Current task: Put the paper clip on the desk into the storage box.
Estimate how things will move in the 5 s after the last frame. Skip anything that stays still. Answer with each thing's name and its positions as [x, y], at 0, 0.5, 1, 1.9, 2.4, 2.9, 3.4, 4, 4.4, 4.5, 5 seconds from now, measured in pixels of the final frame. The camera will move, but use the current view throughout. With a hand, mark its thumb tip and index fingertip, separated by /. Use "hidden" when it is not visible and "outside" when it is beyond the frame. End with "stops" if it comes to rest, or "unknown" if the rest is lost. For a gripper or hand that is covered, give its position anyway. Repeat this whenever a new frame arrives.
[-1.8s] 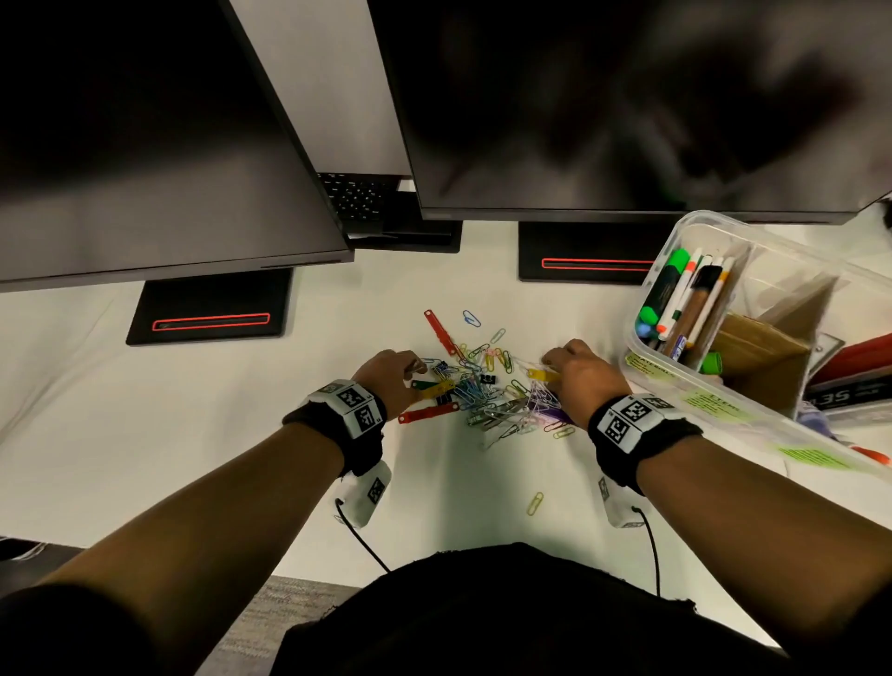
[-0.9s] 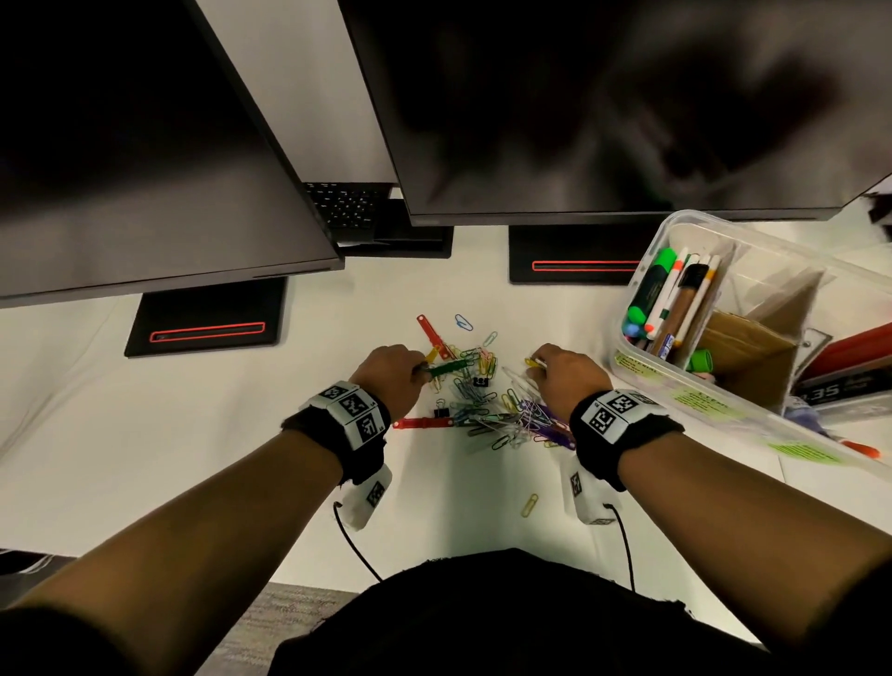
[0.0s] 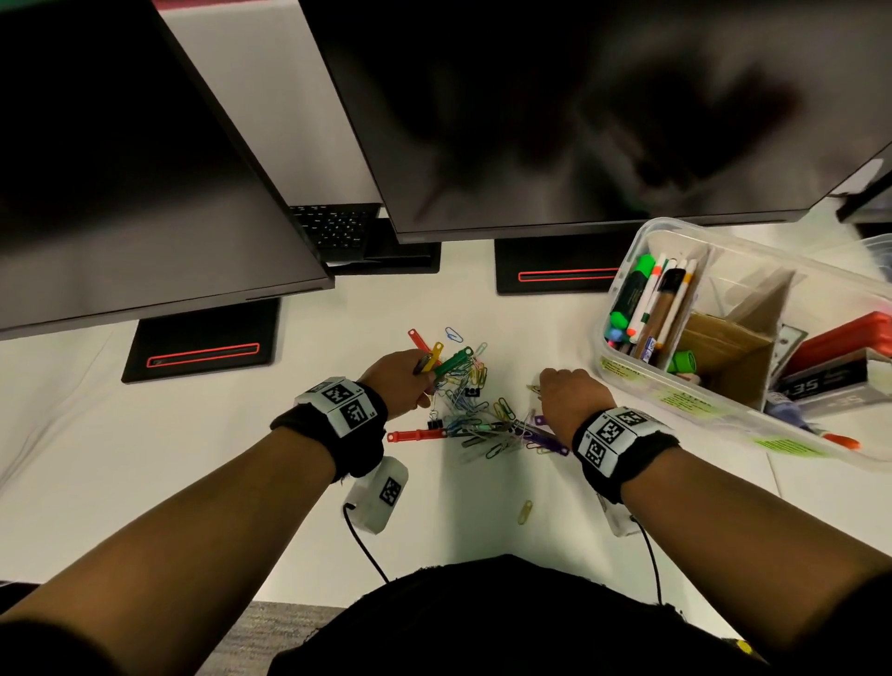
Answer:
green and yellow fastener strips: [447, 361] [454, 365] [461, 418] [489, 492] [479, 425] [496, 317] [635, 224] [748, 253] hidden hidden hidden
yellow fastener strip: [537, 389] [544, 383] [541, 389] [535, 400] [545, 378] [545, 349] [707, 285] [748, 301] [739, 307] [747, 318] hidden
left hand: [430, 370]/[437, 375] [438, 375]/[443, 377] [439, 422]/[439, 427] [478, 510]/[488, 477] [477, 434]/[475, 416] [492, 335]/[485, 349] [634, 248]/[651, 261] [759, 265]/[757, 284] [742, 269]/[731, 273] [734, 272]/[733, 275] [564, 295]/[563, 297]
right hand: [554, 396]/[553, 383] [550, 384]/[551, 379] [505, 470]/[504, 453] [540, 406]/[523, 388] [540, 384]/[546, 380] [528, 362]/[517, 369] [678, 294]/[680, 313] [750, 301]/[761, 306] [772, 289]/[748, 295] [770, 292]/[748, 297] [606, 316]/[596, 326]

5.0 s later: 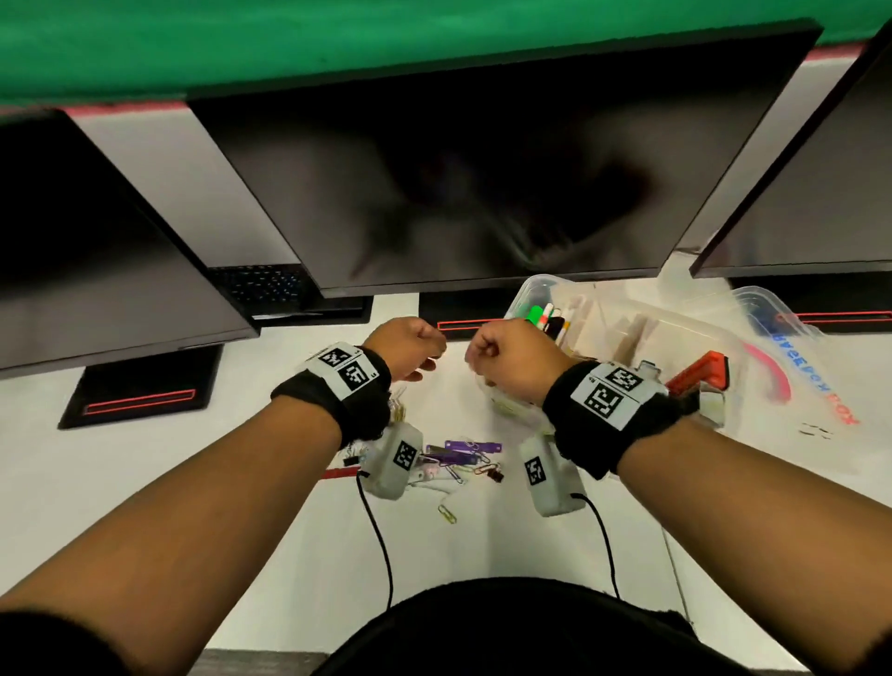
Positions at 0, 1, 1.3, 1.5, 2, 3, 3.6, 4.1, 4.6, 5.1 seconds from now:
red fastener strip: [340, 473] [356, 470] [356, 445] [360, 429] [394, 452] [341, 428] hidden hidden [360, 391] hidden
purple fastener strips: [463, 450] [474, 438] [487, 417] [489, 416] [470, 444] hidden hidden [455, 405] [455, 400] [441, 404]
silver metal fastener strips: [387, 465] [387, 465] [387, 465] [387, 465] [400, 460] [376, 421] [387, 423] [387, 423] [388, 397] [398, 382]
left hand: [449, 339]/[451, 341] [360, 466]/[363, 453] [352, 442]/[362, 438] [357, 427]/[372, 429] [399, 467]/[398, 450] [371, 424]/[383, 417] [373, 412]/[383, 407] [400, 431]/[412, 420] [378, 401]/[381, 396] [327, 382]/[334, 387]
right hand: [477, 356]/[468, 365] [446, 446]/[454, 452] [452, 415]/[446, 417] [457, 411]/[448, 414] [448, 446]/[459, 438] [455, 447]/[456, 435] [452, 424]/[448, 419] [420, 417]/[433, 417] [428, 395]/[438, 405] [414, 411]/[424, 408]

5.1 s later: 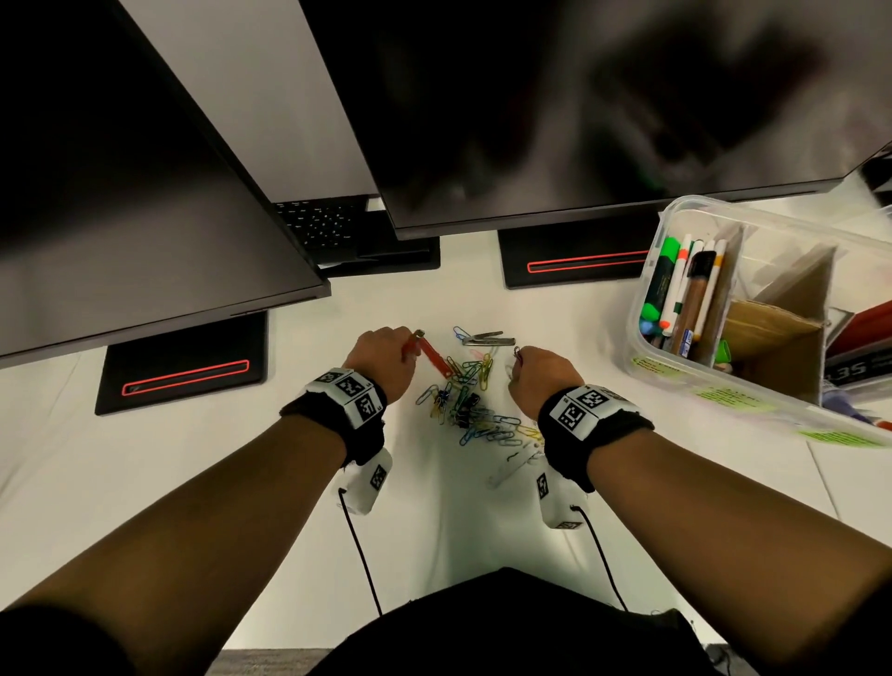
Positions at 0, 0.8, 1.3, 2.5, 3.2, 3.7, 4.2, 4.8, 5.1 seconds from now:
red fastener strip: [433, 357] [442, 344] [436, 361] [681, 252] [782, 280] hidden hidden hidden hidden
purple fastener strips: [517, 357] [495, 298] [482, 340] [844, 243] hidden hidden hidden hidden hidden
silver metal fastener strips: [488, 340] [476, 340] [486, 342] [775, 264] hidden hidden hidden hidden hidden
left hand: [410, 346]/[414, 350] [432, 352]/[452, 321] [438, 365]/[424, 355] [698, 254]/[693, 267] [804, 229]/[786, 240] [707, 271]/[703, 277] [486, 415]/[486, 402] [506, 468]/[503, 447] [474, 437]/[478, 426]
right hand: [513, 373]/[520, 368] [504, 322]/[496, 299] [502, 344]/[498, 341] [774, 260]/[782, 287] [822, 263]/[815, 263] [746, 274]/[740, 291] [550, 441]/[526, 436] [542, 454]/[545, 438] [554, 420]/[548, 417]

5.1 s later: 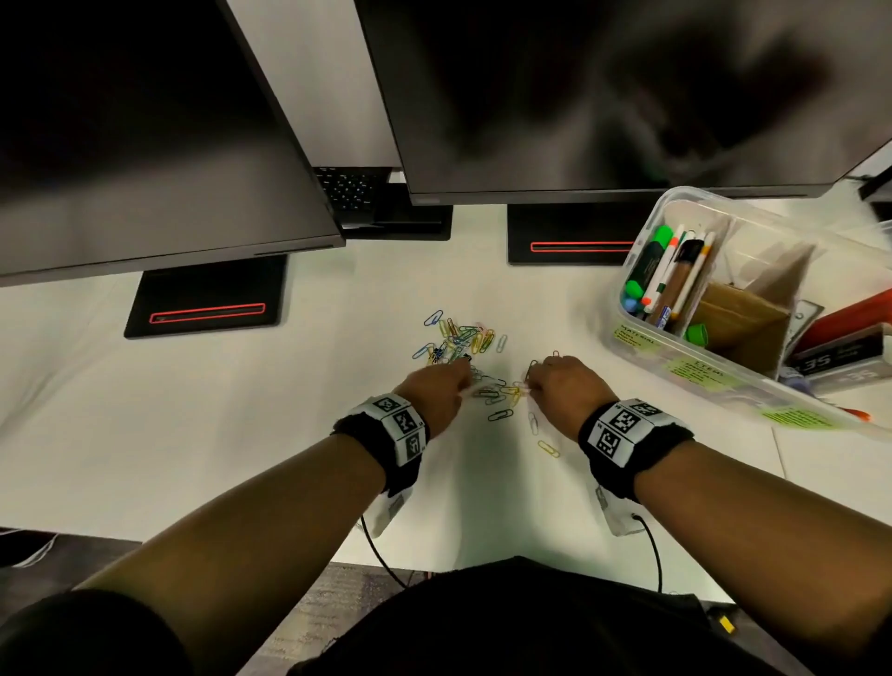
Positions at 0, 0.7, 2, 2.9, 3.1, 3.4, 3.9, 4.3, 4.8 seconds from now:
bunch of colored paper clips: [464, 353] [464, 353] [464, 353] [464, 353] [464, 353] [464, 353] [464, 353] [499, 366] [495, 365]
white plastic fastener strips: hidden hidden [671, 255] [755, 236] hidden hidden hidden hidden hidden
left hand: [460, 390]/[466, 382] [460, 360]/[453, 335] [677, 252]/[709, 257] [759, 206]/[734, 243] [718, 223]/[723, 236] [576, 257]/[578, 260] [444, 390]/[431, 326] [475, 406]/[473, 346] [453, 348]/[444, 301]
right hand: [536, 384]/[532, 383] [592, 383]/[586, 357] [725, 254]/[720, 252] [797, 227]/[787, 235] [759, 228]/[748, 232] [606, 278]/[599, 281] [539, 368]/[535, 344] [540, 471]/[541, 376] [519, 356]/[546, 316]

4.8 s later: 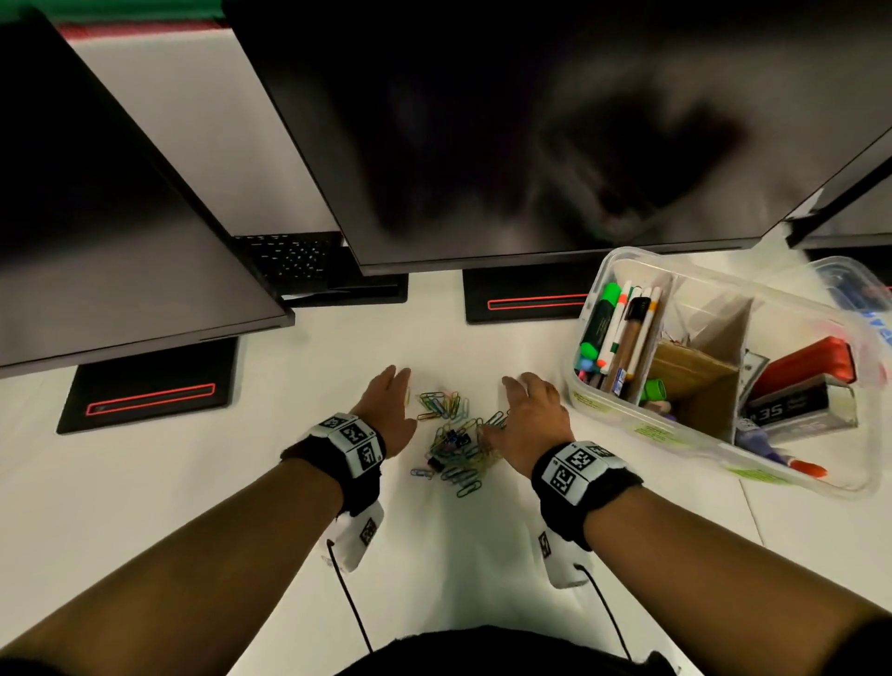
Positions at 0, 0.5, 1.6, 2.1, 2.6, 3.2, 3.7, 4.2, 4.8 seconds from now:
bunch of colored paper clips: [456, 442] [462, 454] [469, 460] [486, 448] [483, 414] [567, 323] [684, 285] [673, 336] [673, 336]
left hand: [415, 418]/[404, 368] [438, 444]/[459, 420] [464, 494]/[455, 426] [477, 449]/[474, 431] [480, 416]/[479, 402] [568, 333]/[569, 322] [694, 295]/[687, 279] [691, 305]/[681, 275] [555, 322]/[572, 310]
right hand: [482, 424]/[507, 377] [484, 437]/[475, 393] [480, 485]/[474, 419] [505, 438]/[497, 432] [520, 414]/[511, 411] [608, 332]/[597, 340] [722, 291]/[732, 302] [722, 305]/[707, 301] [644, 321]/[625, 328]

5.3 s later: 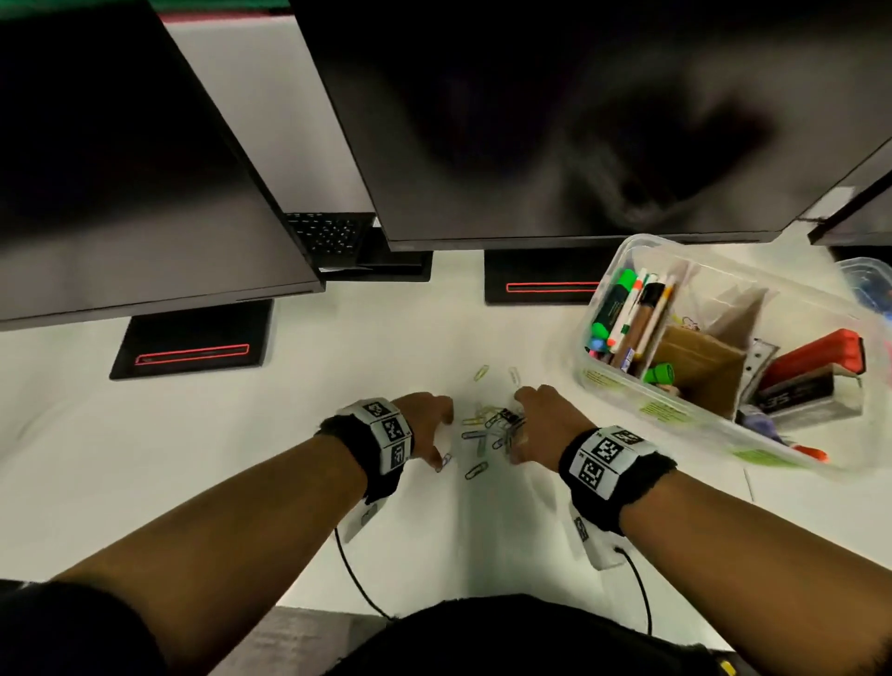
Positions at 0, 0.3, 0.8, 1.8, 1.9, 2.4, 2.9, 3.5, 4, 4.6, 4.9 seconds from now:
small clump of paper and binder clips: [492, 426] [492, 429] [491, 399] [489, 417] [492, 414] [548, 306] [701, 281] [693, 326] stops
left hand: [442, 465]/[446, 419] [473, 482]/[462, 423] [496, 400]/[473, 348] [491, 410]/[484, 408] [488, 406]/[487, 405] [548, 309]/[543, 302] [703, 287]/[699, 282] [669, 288]/[679, 271] [489, 363]/[497, 352] [478, 422]/[472, 406] [486, 415]/[481, 406]
right hand: [506, 460]/[516, 402] [496, 454]/[513, 400] [503, 397]/[509, 347] [496, 413]/[495, 410] [500, 408]/[497, 405] [558, 305]/[549, 302] [720, 285]/[707, 275] [724, 284]/[700, 279] [539, 356]/[523, 355] [496, 426]/[496, 411] [489, 424]/[494, 414]

